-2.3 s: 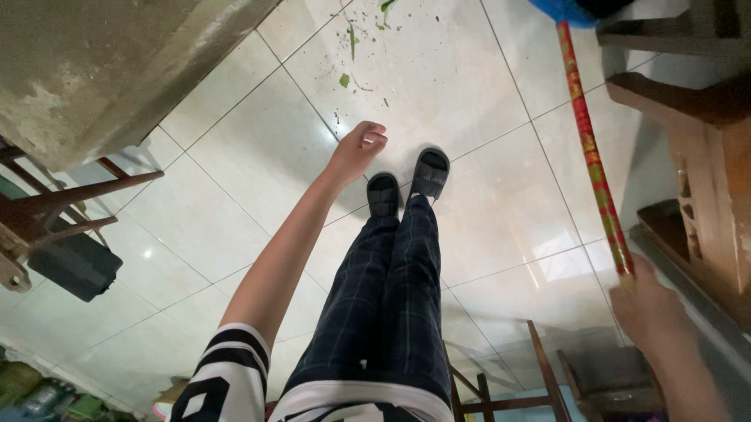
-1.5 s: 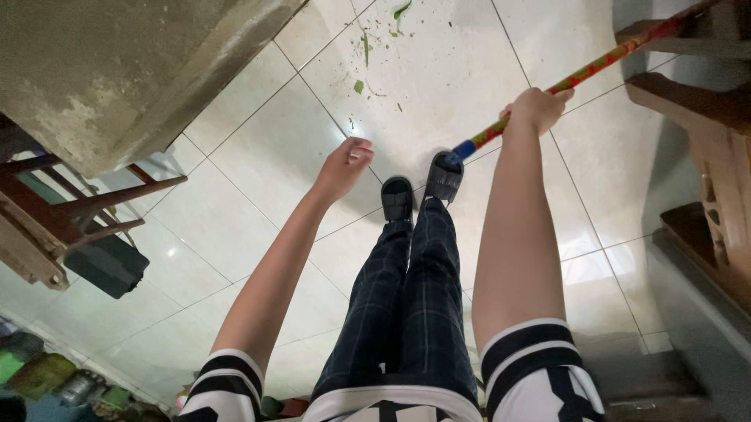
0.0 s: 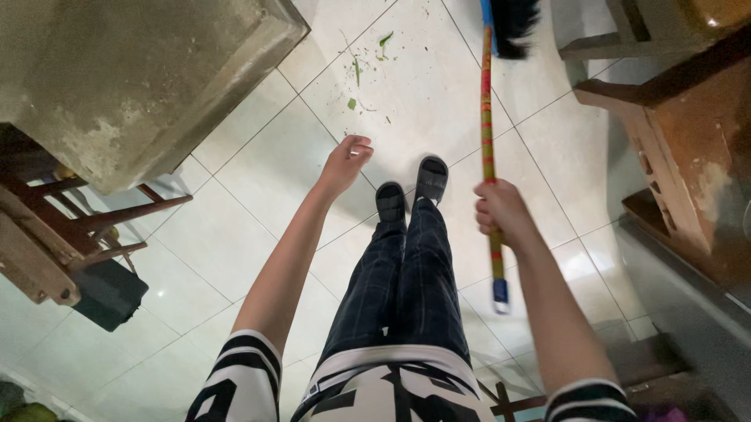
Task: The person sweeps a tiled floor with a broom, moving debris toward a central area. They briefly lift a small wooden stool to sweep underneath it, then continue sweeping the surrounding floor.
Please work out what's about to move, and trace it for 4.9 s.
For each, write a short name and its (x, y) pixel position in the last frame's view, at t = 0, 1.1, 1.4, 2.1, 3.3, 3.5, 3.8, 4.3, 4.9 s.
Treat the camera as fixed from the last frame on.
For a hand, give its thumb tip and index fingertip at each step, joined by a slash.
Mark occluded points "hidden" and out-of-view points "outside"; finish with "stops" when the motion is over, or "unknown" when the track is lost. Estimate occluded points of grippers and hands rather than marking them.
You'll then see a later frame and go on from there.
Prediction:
broom with blue head and red-gold handle: (487, 123) (610, 265) (687, 217) (657, 106) (659, 130) (628, 156) (612, 169) (569, 213) (612, 308)
left hand: (368, 152)/(368, 144) (390, 163)/(391, 153) (409, 162)/(409, 152) (416, 148)/(412, 140) (412, 158)/(409, 150) (420, 161)/(417, 152) (406, 172)/(404, 164) (391, 187)/(390, 178) (418, 200)/(416, 188)
right hand: (475, 187)/(482, 190) (660, 358)/(621, 331) (670, 283)/(654, 262) (614, 130)/(612, 136) (658, 146)/(638, 162) (628, 184)/(606, 200) (612, 199)/(591, 218) (572, 255)/(556, 275) (611, 382)/(619, 370)

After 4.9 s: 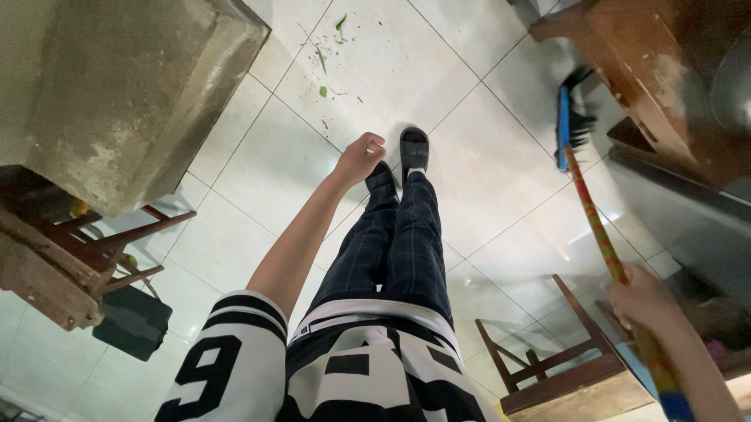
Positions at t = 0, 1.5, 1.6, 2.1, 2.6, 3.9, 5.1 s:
broom with blue head and red-gold handle: (593, 217) (516, 22) (516, 0) (466, 8) outside (531, 159) (455, 96)
left hand: (383, 150)/(381, 140) (343, 139)/(342, 132) (346, 139)/(345, 133) (339, 137)/(337, 132) (351, 115)/(350, 111) (328, 157)/(326, 148) (310, 157)/(309, 150)
right hand: (603, 288)/(612, 277) (517, 91)/(538, 51) (506, 64)/(526, 40) (463, 68)/(474, 54) (548, 51)/(546, 48) (599, 258)/(608, 252) (515, 191)/(508, 154)

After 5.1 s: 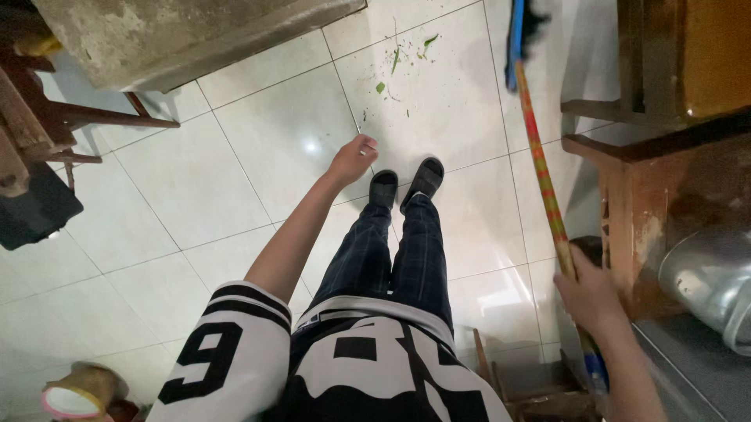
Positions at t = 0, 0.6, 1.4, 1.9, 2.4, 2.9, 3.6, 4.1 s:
broom with blue head and red-gold handle: (543, 182) (468, 165) (464, 236) (464, 74) (483, 126) (314, 185) (410, 182) (349, 173)
left hand: (375, 154)/(373, 146) (350, 165)/(349, 156) (355, 155)/(353, 148) (336, 170)/(334, 163) (369, 197)/(365, 190) (343, 223)/(340, 218) (343, 220)/(341, 214) (335, 233)/(332, 226)
right hand: (557, 277)/(559, 245) (467, 208)/(465, 212) (474, 258)/(474, 264) (466, 128)/(465, 126) (577, 197)/(575, 217) (353, 198)/(360, 200) (497, 241)/(480, 227) (397, 192)/(393, 182)

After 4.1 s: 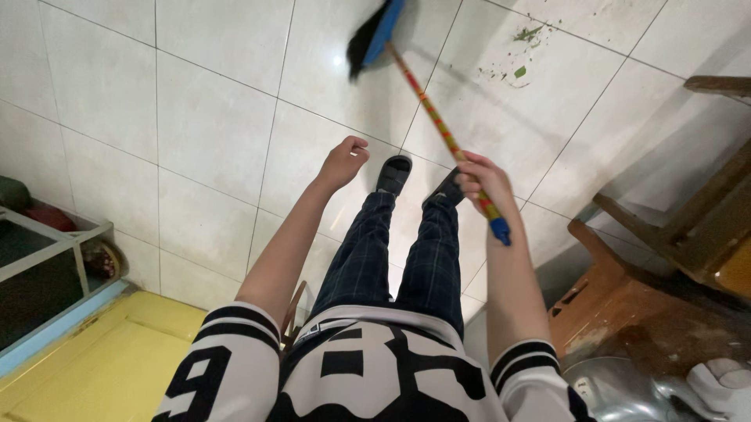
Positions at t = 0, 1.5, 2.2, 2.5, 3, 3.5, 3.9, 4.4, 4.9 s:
broom with blue head and red-gold handle: (431, 111) (715, 95) (478, 218) (577, 204) (620, 168) (570, 137) (670, 165) (629, 177) outside
left hand: (365, 156)/(363, 148) (416, 153)/(412, 144) (433, 151)/(428, 143) (425, 157)/(421, 149) (440, 136)/(435, 128) (455, 124)/(448, 116) (469, 134)/(463, 123) (477, 110)/(471, 97) (424, 19)/(423, 9)
right hand: (462, 165)/(460, 153) (725, 170)/(732, 153) (526, 268)/(516, 257) (617, 260)/(611, 247) (685, 288)/(668, 269) (602, 197)/(595, 190) (715, 267)/(702, 257) (648, 231)/(646, 218) outside

